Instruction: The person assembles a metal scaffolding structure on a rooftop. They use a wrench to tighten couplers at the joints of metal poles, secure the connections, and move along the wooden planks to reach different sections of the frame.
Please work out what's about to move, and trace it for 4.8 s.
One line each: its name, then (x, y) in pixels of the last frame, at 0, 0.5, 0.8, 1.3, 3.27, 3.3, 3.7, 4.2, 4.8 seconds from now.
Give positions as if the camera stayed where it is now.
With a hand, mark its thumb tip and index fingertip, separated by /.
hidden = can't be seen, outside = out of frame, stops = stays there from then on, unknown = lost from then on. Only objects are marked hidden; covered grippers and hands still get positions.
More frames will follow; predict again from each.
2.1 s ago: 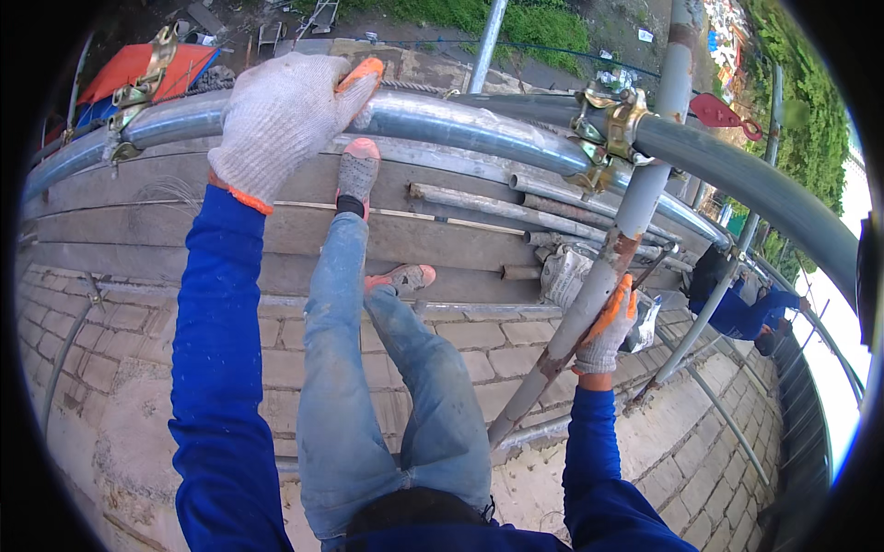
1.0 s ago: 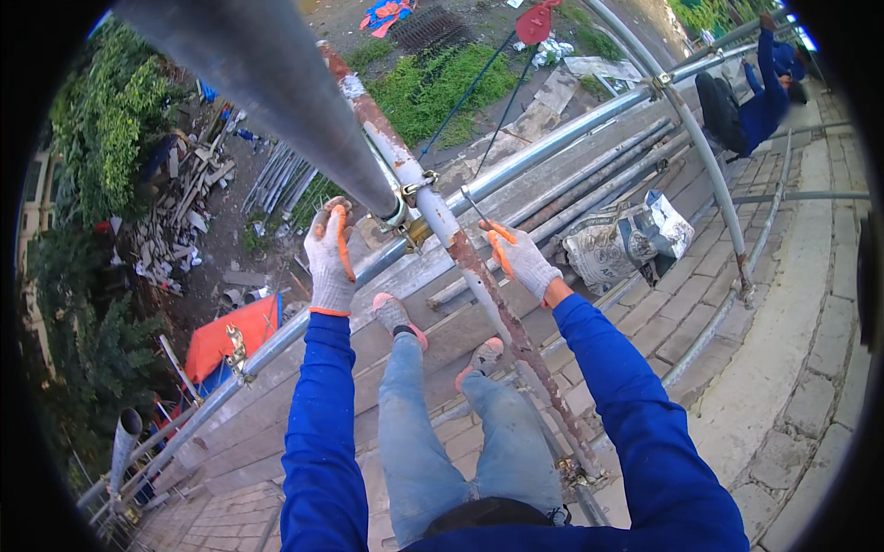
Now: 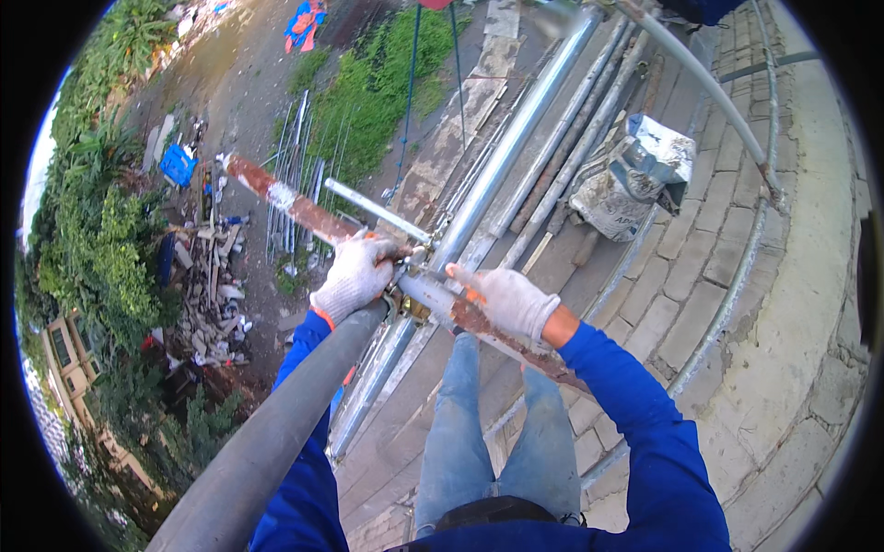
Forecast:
metal scaffold wrench: (435, 275) hidden hidden hidden (427, 232) (427, 242) (354, 179) hidden hidden
left hand: (385, 264)/(404, 253) (406, 270)/(400, 247) (381, 242)/(368, 243) (414, 271)/(413, 265) (396, 261)/(411, 251) (397, 261)/(411, 251) (375, 229)/(375, 214) (423, 262)/(428, 249) (431, 272)/(427, 260)
right hand: (468, 299)/(452, 274) (368, 229)/(356, 196) (329, 197)/(336, 193) (367, 221)/(370, 220) (403, 224)/(396, 218) (408, 228)/(400, 225) (335, 186)/(334, 185) (403, 245)/(406, 242) (403, 256)/(419, 258)

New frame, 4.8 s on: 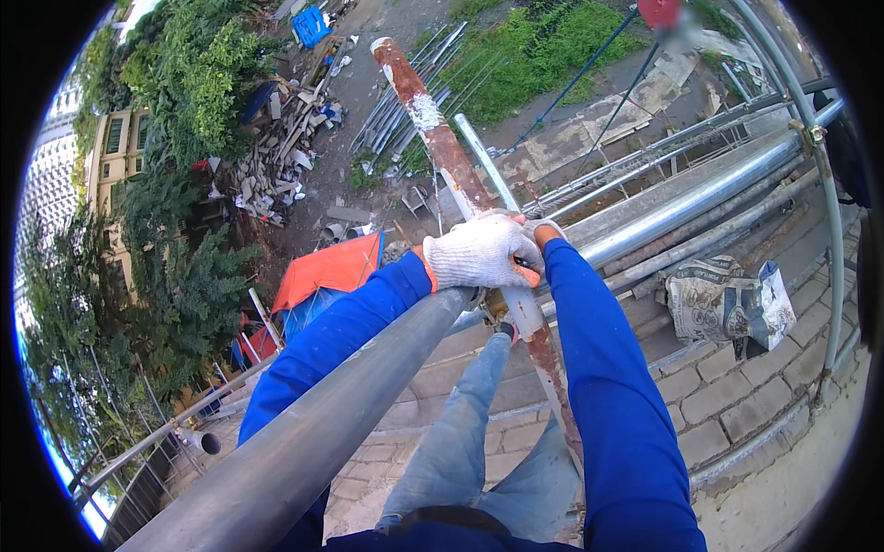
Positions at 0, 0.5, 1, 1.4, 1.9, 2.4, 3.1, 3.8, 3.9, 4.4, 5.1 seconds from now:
metal scaffold wrench: hidden hidden (591, 257) (547, 289) hidden hidden (572, 291) (565, 286) (552, 235) hidden hidden
left hand: (535, 285)/(535, 268) (538, 249)/(548, 221) (511, 244)/(539, 245) (501, 248)/(526, 258) (454, 204)/(453, 175) (505, 246)/(509, 236) (506, 250)/(527, 246) (495, 227)/(522, 210) (479, 204)/(494, 174) (521, 241)/(524, 219) (534, 266)/(522, 244)
right hand: (498, 233)/(509, 242) (510, 198)/(524, 198) (648, 223)/(613, 201) (590, 337)/(577, 309) (475, 175)/(481, 185) (477, 164)/(483, 165) (589, 304)/(563, 293) (555, 276)/(528, 263) (523, 213)/(504, 204) (480, 186)/(487, 198) (494, 190)/(501, 190)

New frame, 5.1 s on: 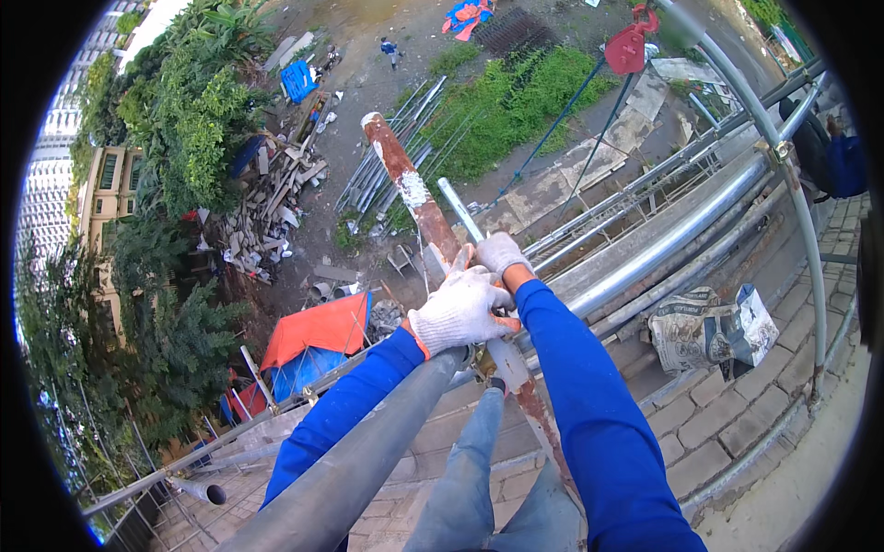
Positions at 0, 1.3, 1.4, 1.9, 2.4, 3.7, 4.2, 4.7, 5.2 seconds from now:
metal scaffold wrench: hidden (575, 337) (565, 341) (542, 357) (487, 227) (538, 293) (558, 347) (519, 348) (535, 370)
left hand: (522, 325)/(511, 305) (498, 319)/(520, 303) (493, 315)/(512, 306) (491, 299)/(519, 296) (484, 285)/(490, 262) (512, 309)/(504, 293) (521, 327)/(512, 314) (511, 327)/(517, 282) (513, 321)/(532, 304)
right hand: (482, 251)/(489, 250) (629, 335)/(583, 323) (615, 347)/(571, 339) (568, 385)/(548, 366) (468, 215)/(468, 228) (556, 279)/(536, 262) (571, 379)/(566, 352) (535, 369)/(532, 346) (550, 404)/(552, 375)

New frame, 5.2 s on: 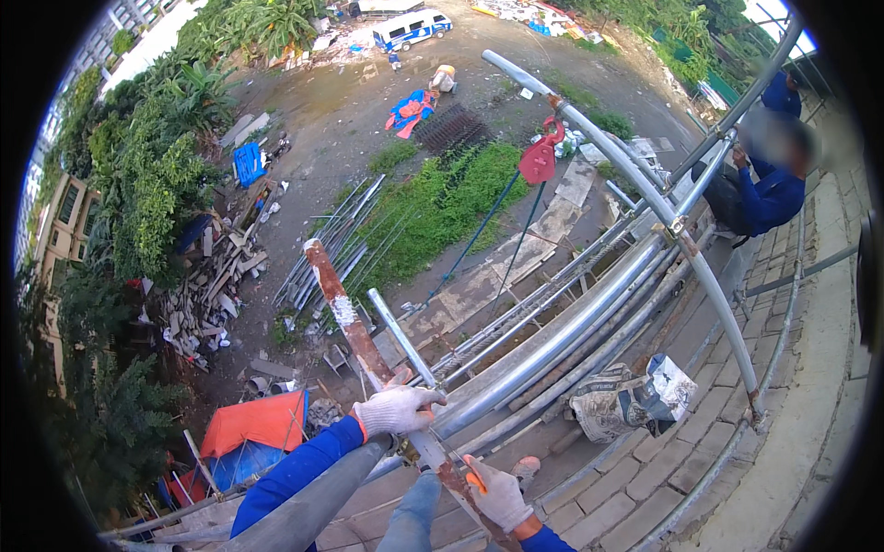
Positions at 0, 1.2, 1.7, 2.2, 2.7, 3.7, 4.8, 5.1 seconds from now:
metal scaffold wrench: (453, 454) (434, 407) (432, 403) (424, 413) (454, 366) (475, 442) (442, 431) (441, 429)
left hand: (427, 416)/(443, 402) (412, 381)/(386, 367) (414, 376)/(389, 359) (405, 379)/(376, 364) (425, 407)/(423, 378) (436, 423)/(432, 413) (429, 418)/(427, 414) (420, 406)/(423, 400)
right hand: (470, 480)/(469, 457) (402, 368)/(409, 371) (416, 380)/(421, 377) (415, 389)/(418, 386) (457, 337)/(453, 330) (503, 459)/(492, 446) (455, 445)/(454, 435) (461, 450)/(456, 434)

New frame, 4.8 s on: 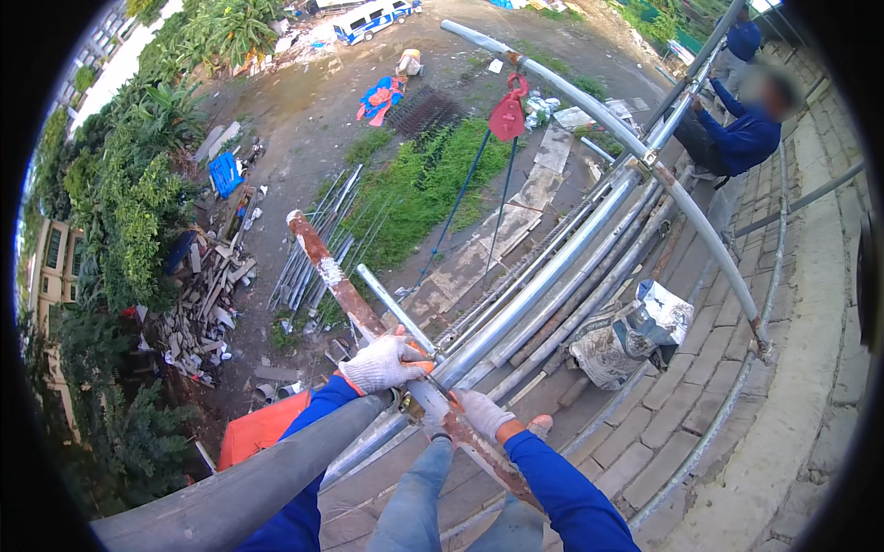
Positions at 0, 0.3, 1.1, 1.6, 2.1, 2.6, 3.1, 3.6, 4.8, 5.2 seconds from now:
metal scaffold wrench: (442, 389) (441, 386) (444, 390) (443, 387) hidden hidden hidden hidden (457, 361) (459, 377)
left hand: (424, 369)/(422, 366) (413, 358)/(416, 353) (417, 364)/(419, 358) (418, 367)/(422, 373) (354, 338)/(340, 327) (388, 361)/(385, 349) (406, 347)/(390, 338) (412, 355)/(382, 344) (428, 369)/(427, 362) (432, 364)/(430, 359)
right hand: (457, 401)/(455, 392) (464, 405)/(456, 389) (463, 418)/(459, 402) (471, 426)/(466, 409) (384, 350)/(374, 336) (365, 292)/(373, 290) (380, 300)/(389, 309) (393, 332)/(404, 334) (506, 343)/(488, 336) (507, 389)/(488, 381)

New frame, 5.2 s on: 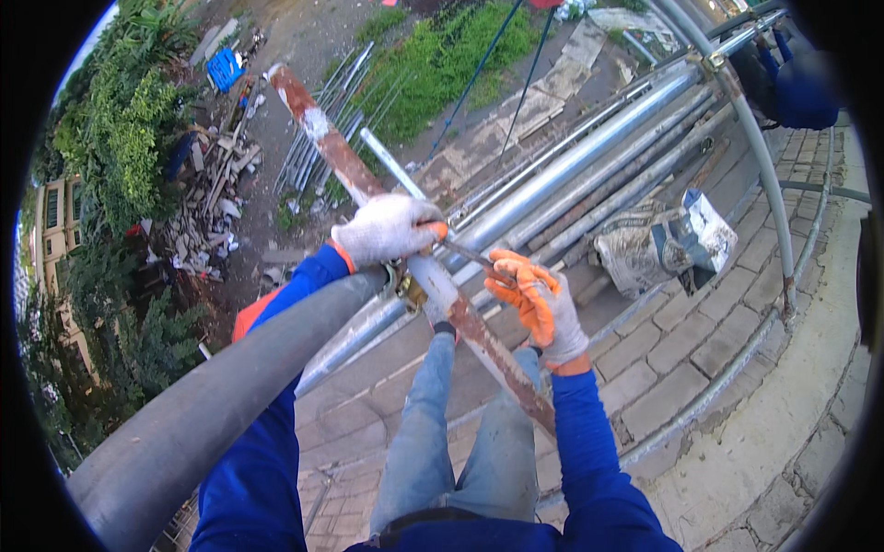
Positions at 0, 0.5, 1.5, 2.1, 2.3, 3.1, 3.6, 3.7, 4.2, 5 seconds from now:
metal scaffold wrench: (472, 257) (463, 255) (442, 273) (445, 275) (448, 279) (423, 254) (372, 201) (376, 200) (396, 195) (423, 189)
left hand: (438, 238)/(437, 232) (430, 206)/(440, 205) (431, 231)/(434, 225) (430, 235)/(439, 233) (428, 233)/(436, 231) (421, 221)/(434, 210) (375, 184)/(392, 193) (374, 194)/(388, 200) (371, 193)/(381, 191) (363, 176)/(350, 182)
right hand: (534, 279)/(508, 265) (496, 290)/(483, 262) (453, 306)/(468, 307) (454, 306)/(466, 311) (461, 310)/(468, 296) (410, 257)/(393, 244) (356, 191)/(351, 177) (336, 149)/(335, 144) (343, 129)/(354, 139) (409, 94)/(393, 109)

